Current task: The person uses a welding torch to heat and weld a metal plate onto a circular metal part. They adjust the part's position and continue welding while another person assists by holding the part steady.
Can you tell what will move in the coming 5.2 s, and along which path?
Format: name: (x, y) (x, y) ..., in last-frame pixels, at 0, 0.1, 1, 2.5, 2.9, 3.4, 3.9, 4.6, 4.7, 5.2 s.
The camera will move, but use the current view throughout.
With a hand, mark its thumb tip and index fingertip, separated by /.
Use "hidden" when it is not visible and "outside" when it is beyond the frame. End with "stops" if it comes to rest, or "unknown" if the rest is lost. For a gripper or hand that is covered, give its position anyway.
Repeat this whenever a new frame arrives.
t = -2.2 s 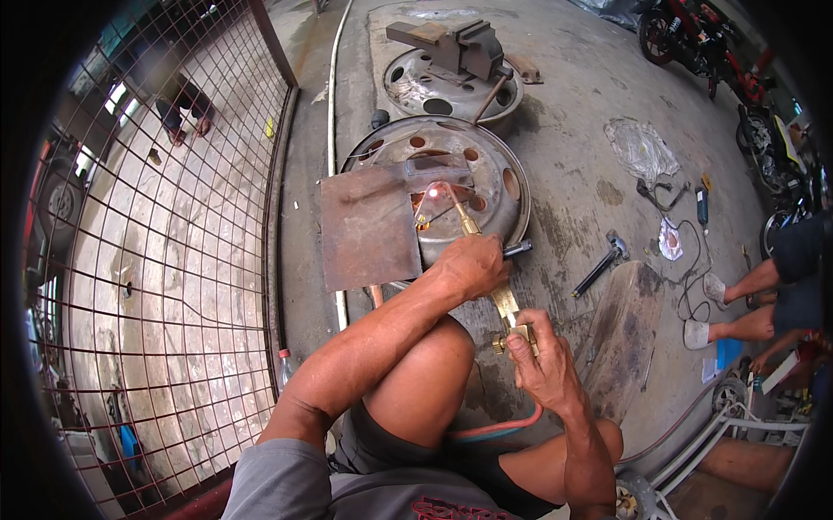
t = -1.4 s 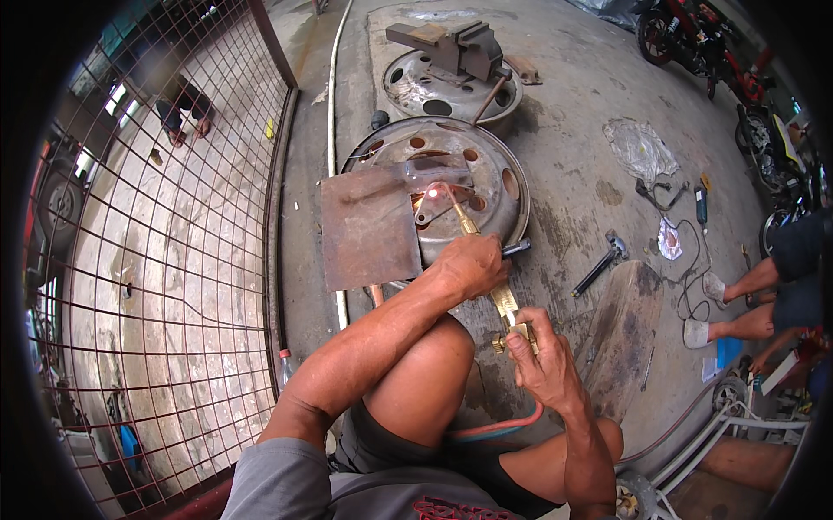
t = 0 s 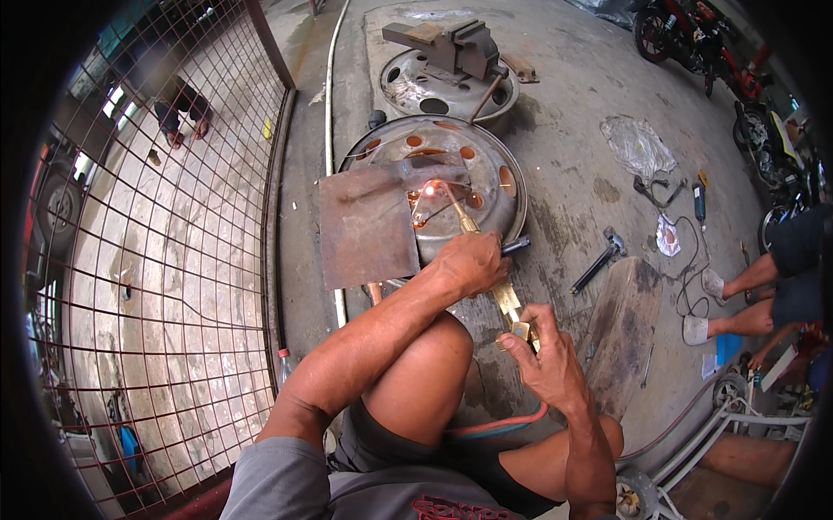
brass gas torch: (504, 294) (503, 294) (503, 295) (501, 295) (500, 293) (580, 241) (532, 251) (553, 247) (550, 245) (527, 301)
dark lighter: (515, 244) (515, 245) (515, 245) (508, 248) (507, 246) (382, 163) (419, 125) (425, 172) (442, 231) (537, 277)
left hand: (507, 262)/(485, 265) (506, 262)/(484, 265) (506, 263)/(483, 266) (500, 266)/(483, 257) (501, 259)/(484, 253) (399, 175)/(387, 175) (435, 134)/(419, 135) (446, 183)/(429, 200) (479, 241)/(450, 248) (518, 279)/(503, 255)
right hand: (506, 337)/(527, 320) (506, 336)/(527, 321) (513, 332)/(519, 319) (508, 338)/(521, 322) (506, 335)/(515, 321) (596, 337)/(594, 318) (558, 348)/(556, 337) (570, 339)/(567, 327) (571, 337)/(568, 325) (546, 345)/(547, 340)

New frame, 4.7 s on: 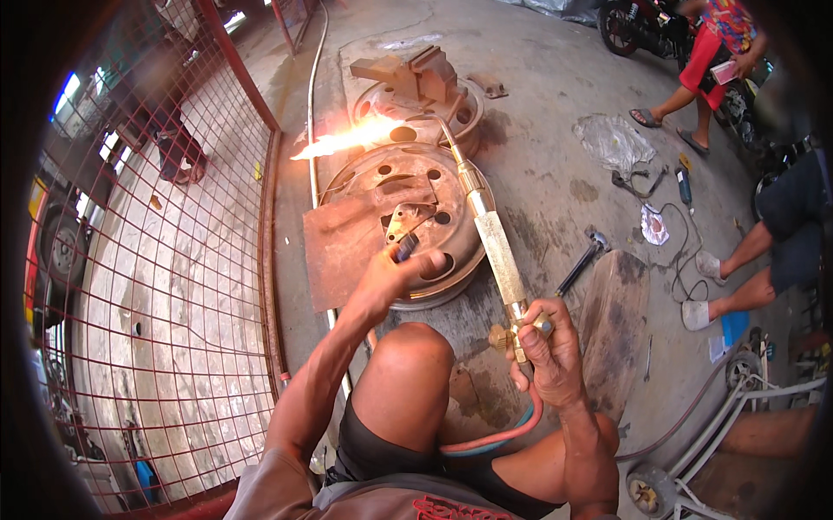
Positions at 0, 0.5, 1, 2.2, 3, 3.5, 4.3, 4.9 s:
brass gas torch: (495, 244) (486, 301) (490, 306) (479, 302) stops
dark lighter: (405, 247) (494, 277) (500, 264) (491, 258) stops
left hand: (438, 252)/(415, 263) (476, 282)/(460, 261) (486, 279)/(467, 280) (479, 272)/(462, 275) stops
right hand: (525, 328)/(525, 319) (508, 340)/(511, 337) (506, 350)/(511, 346) (483, 344)/(491, 333) stops

